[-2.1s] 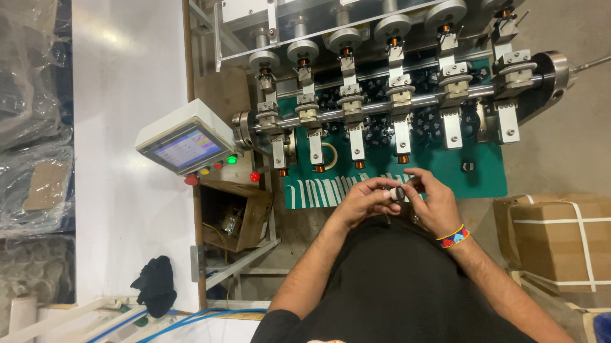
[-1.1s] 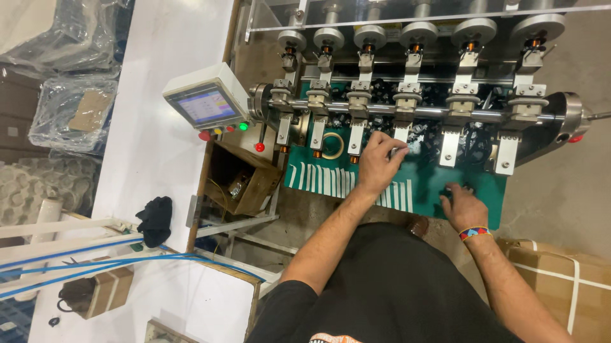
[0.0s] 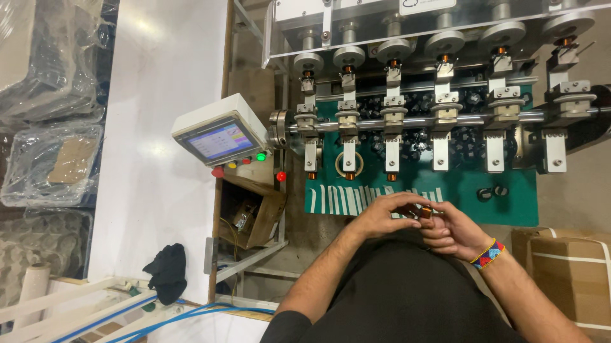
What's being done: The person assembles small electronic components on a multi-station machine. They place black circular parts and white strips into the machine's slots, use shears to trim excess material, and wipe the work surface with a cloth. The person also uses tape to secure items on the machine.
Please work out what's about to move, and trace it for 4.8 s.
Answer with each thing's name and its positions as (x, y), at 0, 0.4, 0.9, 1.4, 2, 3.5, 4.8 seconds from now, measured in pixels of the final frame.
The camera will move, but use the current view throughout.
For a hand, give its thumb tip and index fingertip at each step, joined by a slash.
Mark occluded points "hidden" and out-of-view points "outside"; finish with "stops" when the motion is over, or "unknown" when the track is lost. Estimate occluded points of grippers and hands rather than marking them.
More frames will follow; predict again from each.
black bobbin with copper coil: (426, 212) (425, 189) (445, 198) (399, 204) (421, 199) (410, 209) (496, 199)
white tape strip: (439, 194) (439, 194) (439, 202) (439, 207) (427, 223) hidden hidden
left hand: (417, 224)/(427, 201) (416, 194)/(422, 182) (440, 206)/(437, 190) (398, 211)/(395, 196) (424, 211)/(428, 182) (412, 220)/(414, 189) (377, 181)/(379, 183)
right hand: (431, 201)/(433, 224) (440, 213)/(436, 222) (439, 224)/(439, 231) (433, 188)/(433, 182) (429, 201)/(431, 192) (420, 207)/(419, 202) (432, 209)/(434, 200)

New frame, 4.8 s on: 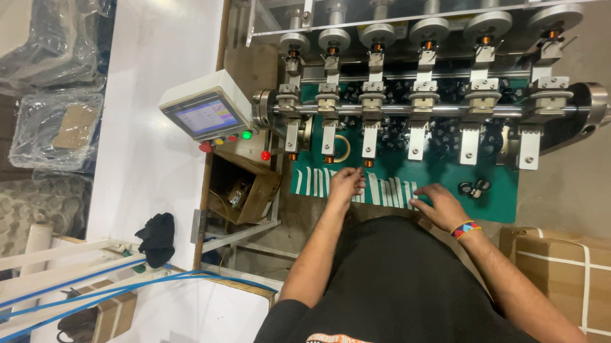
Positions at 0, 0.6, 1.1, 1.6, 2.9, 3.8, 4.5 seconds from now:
black bobbin with copper coil: (368, 163) (373, 194) (387, 177) (405, 181) (400, 195) (387, 195) (415, 205)
white tape strip: (415, 193) (415, 193) (415, 193) (415, 193) (403, 196) (390, 195) hidden
left hand: (362, 167)/(363, 169) (366, 205)/(370, 185) (380, 179)/(389, 170) (400, 187)/(401, 173) (399, 197)/(403, 180) (383, 206)/(386, 174) (384, 187)/(377, 186)
right hand: (413, 199)/(416, 189) (386, 185)/(386, 205) (407, 198)/(403, 204) (402, 210)/(403, 215) (411, 204)/(413, 195) (396, 195)/(396, 187) (414, 209)/(421, 203)

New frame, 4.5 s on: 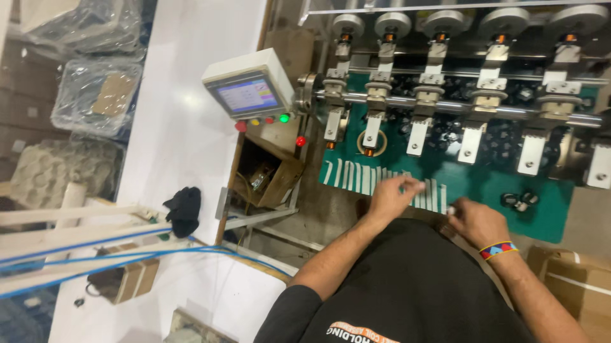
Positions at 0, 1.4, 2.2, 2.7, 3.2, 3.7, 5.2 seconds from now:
black bobbin with copper coil: (452, 211) (486, 192) stops
black bobbin with copper coil: (369, 152) (386, 197) (440, 207) (426, 189) (389, 194) (425, 186) (418, 197)
white tape strip: (444, 198) (444, 198) (444, 198) (444, 198) (445, 200) (428, 189) hidden
left hand: (422, 187)/(414, 185) (377, 203)/(386, 185) (432, 209)/(438, 197) (422, 192)/(421, 179) (388, 200)/(387, 185) (423, 199)/(430, 171) (413, 205)/(421, 179)
right hand: (449, 214)/(457, 209) (397, 190)/(394, 209) (452, 197)/(452, 199) (421, 217)/(419, 220) (444, 184)/(446, 182) (430, 191)/(432, 177) (423, 193)/(425, 189)

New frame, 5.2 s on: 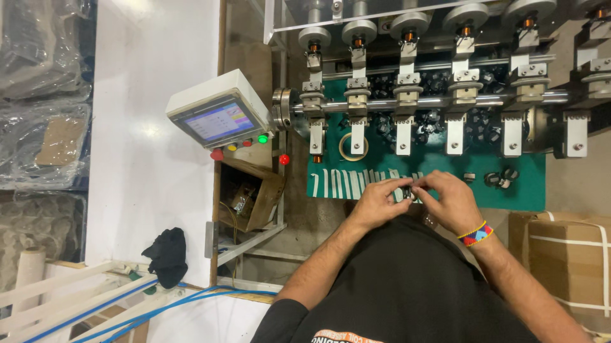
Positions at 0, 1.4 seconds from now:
black bobbin with copper coil: (409, 192) (483, 184)
left hand: (408, 203)/(410, 176) (406, 57)/(403, 61)
right hand: (416, 189)/(417, 185) (463, 225)/(466, 219)

